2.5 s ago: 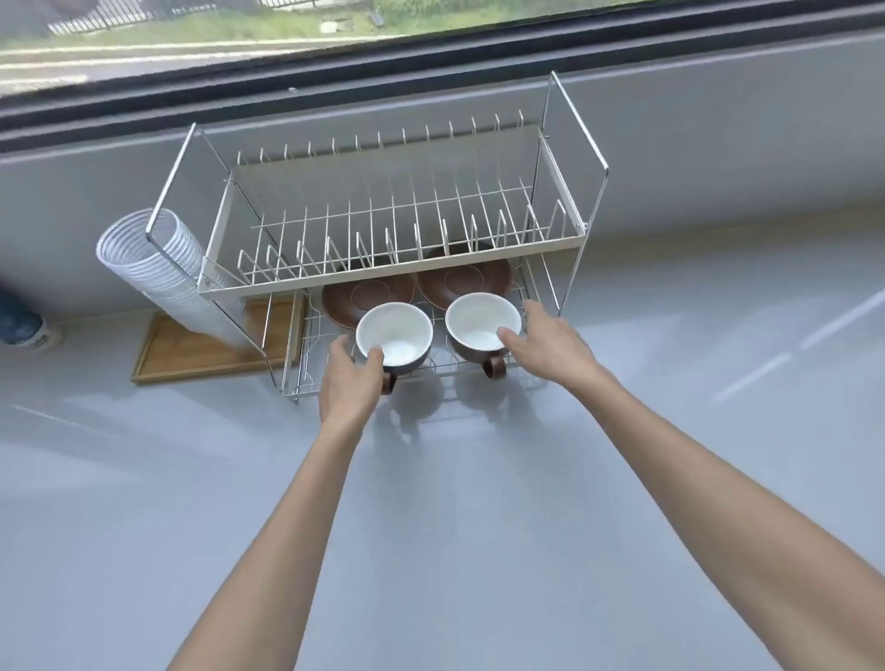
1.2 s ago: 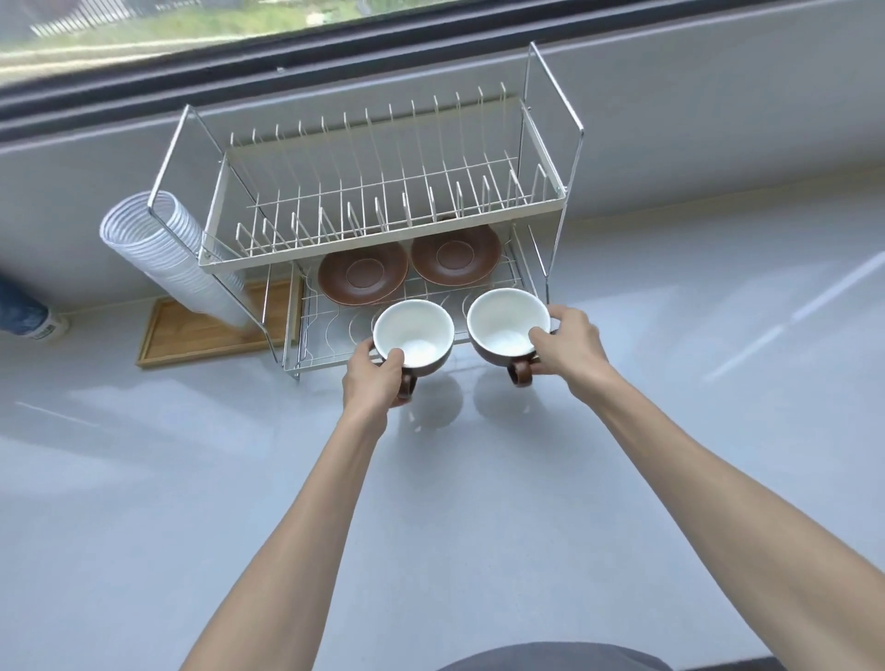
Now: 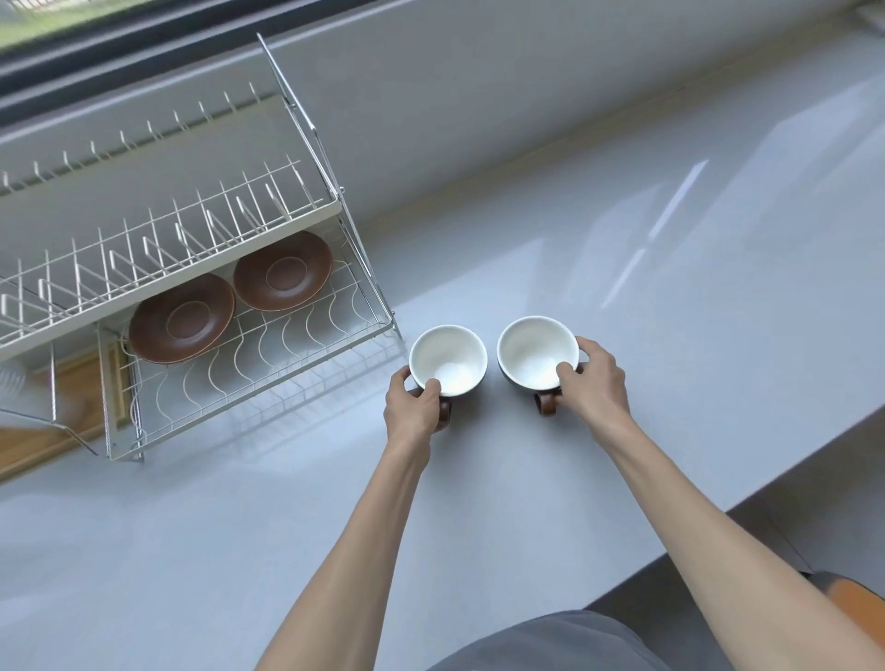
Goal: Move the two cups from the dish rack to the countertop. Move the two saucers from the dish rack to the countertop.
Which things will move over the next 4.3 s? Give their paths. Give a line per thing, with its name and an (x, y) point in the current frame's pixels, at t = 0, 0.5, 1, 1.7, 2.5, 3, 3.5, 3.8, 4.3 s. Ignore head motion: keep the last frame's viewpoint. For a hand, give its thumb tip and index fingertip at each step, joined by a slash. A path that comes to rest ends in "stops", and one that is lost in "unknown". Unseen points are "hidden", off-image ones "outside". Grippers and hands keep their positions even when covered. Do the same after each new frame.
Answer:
brown saucer: (283, 271) (283, 271) (283, 271) (283, 271) (283, 271) (281, 273) (305, 292) (301, 310) (299, 361)
left hand: (431, 390)/(415, 368) (431, 392)/(416, 368) (430, 384)/(419, 367) (259, 377)/(255, 351) (262, 306)/(237, 293) (257, 284)/(234, 286) (266, 299)/(239, 292) (245, 337)/(230, 316) (227, 409)/(225, 369)
right hand: (566, 371)/(564, 341) (563, 378)/(563, 349) (569, 369)/(575, 371) (363, 344)/(366, 320) (291, 276)/(293, 247) (313, 247)/(314, 245) (310, 293)/(316, 285) (307, 271)/(328, 271) (325, 327)/(322, 312)

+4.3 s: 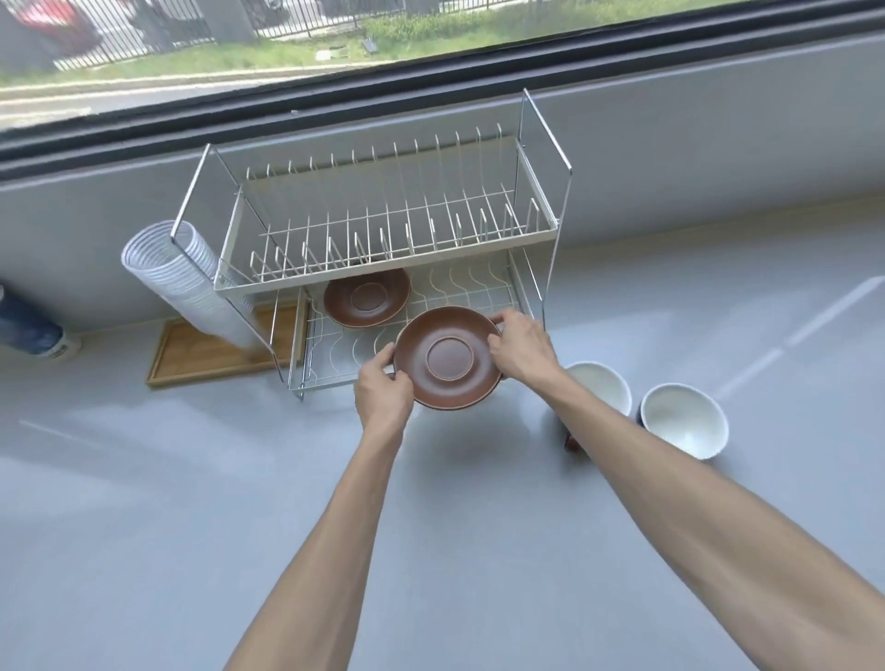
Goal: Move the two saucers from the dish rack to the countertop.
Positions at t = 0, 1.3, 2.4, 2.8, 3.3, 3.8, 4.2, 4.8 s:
brown saucer: (449, 358) (626, 555) (643, 549) stops
left hand: (400, 378)/(402, 345) (591, 557)/(592, 518) (574, 535)/(567, 506) (424, 466)/(419, 434) (347, 384)/(338, 355) (340, 326)/(333, 308) (337, 307)/(331, 301) (342, 293)/(337, 298)
right hand: (496, 334)/(492, 321) (705, 568)/(701, 547) (682, 514)/(678, 485) (524, 437)/(525, 402) (438, 355)/(443, 326) (399, 309)/(404, 287) (395, 291)/(402, 283) (388, 281)/(402, 280)

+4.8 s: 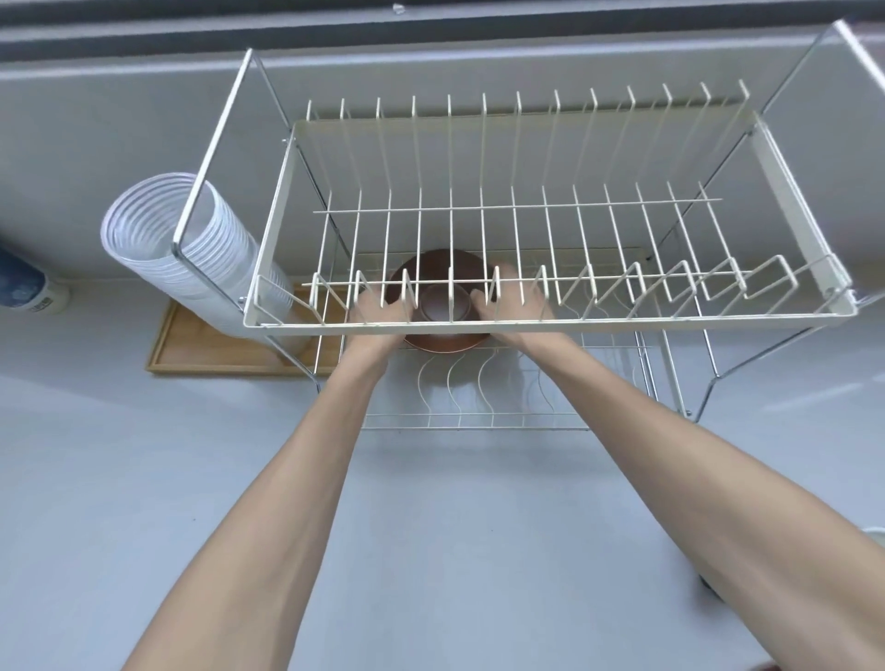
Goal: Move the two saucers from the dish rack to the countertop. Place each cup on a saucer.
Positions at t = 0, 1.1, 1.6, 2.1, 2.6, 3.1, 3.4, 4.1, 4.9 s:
brown saucer: (444, 300) (511, 434) (551, 589) outside outside outside stops
left hand: (413, 301)/(404, 306) (450, 435)/(474, 410) (514, 584)/(498, 525) outside/(555, 623) outside/(576, 643) outside/(576, 629) outside/(604, 624) outside/(865, 637) (870, 593)/(849, 521)
right hand: (477, 290)/(493, 289) (581, 436)/(575, 399) (624, 623)/(625, 567) outside outside outside outside outside outside

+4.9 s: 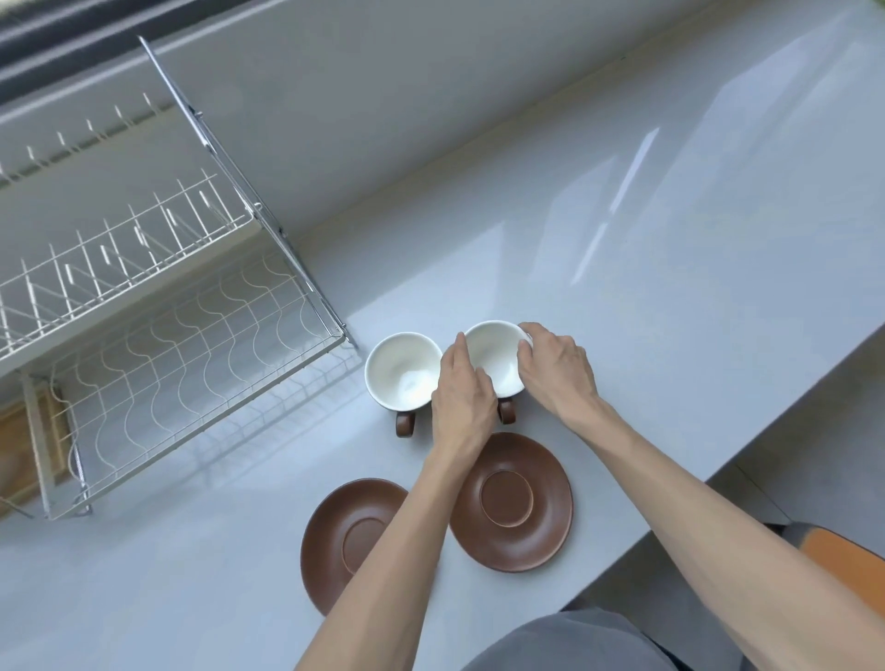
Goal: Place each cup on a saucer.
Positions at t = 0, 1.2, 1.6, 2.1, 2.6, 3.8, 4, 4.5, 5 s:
brown cup with white interior: (496, 358) (514, 440) (510, 509) (511, 519) (510, 508) (506, 515) stops
left hand: (474, 368)/(457, 331) (473, 459)/(477, 406) (463, 530)/(470, 474) (464, 540)/(468, 480) (465, 521)/(470, 470) (380, 392)/(368, 351) (374, 381)/(361, 346) (368, 386)/(374, 358) (356, 405)/(361, 372)
right hand: (532, 343)/(525, 327) (568, 420)/(549, 404) (561, 483)/(539, 452) (560, 494)/(545, 463) (558, 484)/(544, 456) (433, 383)/(436, 346) (424, 369)/(427, 331) (446, 372)/(439, 332) (444, 387)/(431, 342)

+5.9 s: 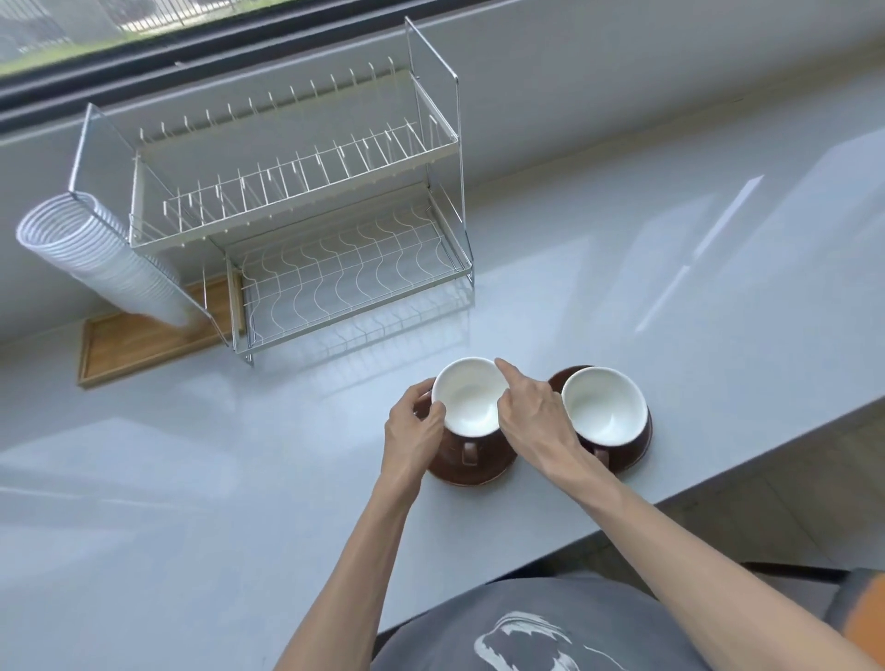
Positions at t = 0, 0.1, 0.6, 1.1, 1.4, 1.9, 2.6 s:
brown cup with white interior: (470, 398) (468, 408) (458, 428) (462, 420) stops
left hand: (437, 407)/(443, 381) (432, 418)/(439, 390) (421, 440)/(425, 414) (425, 432)/(427, 402) (427, 429)/(428, 401) (426, 425)/(426, 406) (430, 413)/(430, 409)
right hand: (514, 392)/(500, 352) (510, 400)/(497, 360) (501, 419)/(483, 380) (502, 410)/(483, 374) (504, 407)/(487, 374) (498, 392)/(489, 378) (487, 381)/(482, 392)

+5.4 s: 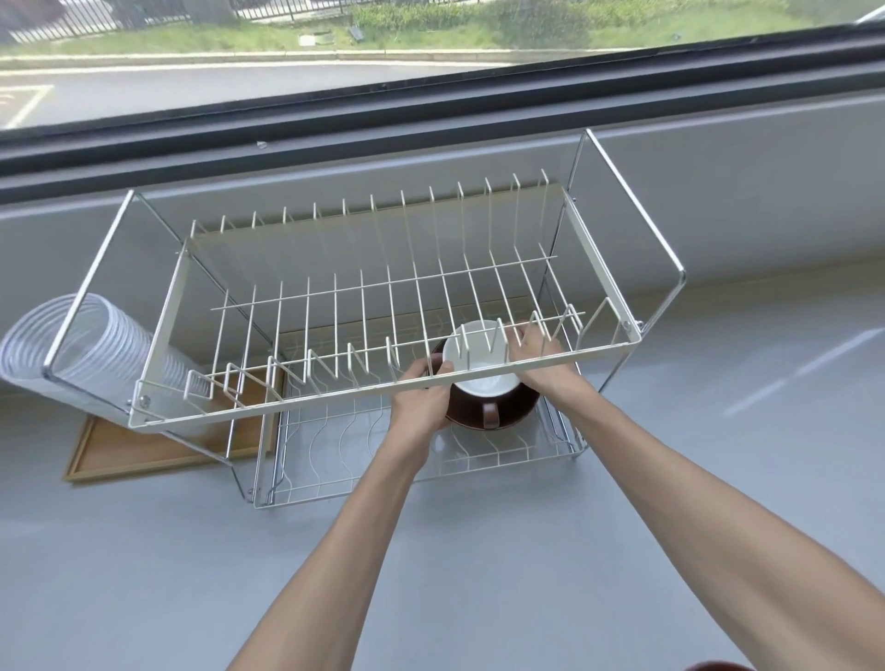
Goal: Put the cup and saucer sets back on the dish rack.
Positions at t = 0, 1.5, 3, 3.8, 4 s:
left hand: (449, 364)/(451, 365) outside/(668, 626) outside outside outside/(517, 663)
right hand: (516, 339)/(517, 330) outside/(773, 623) outside outside outside/(599, 668)

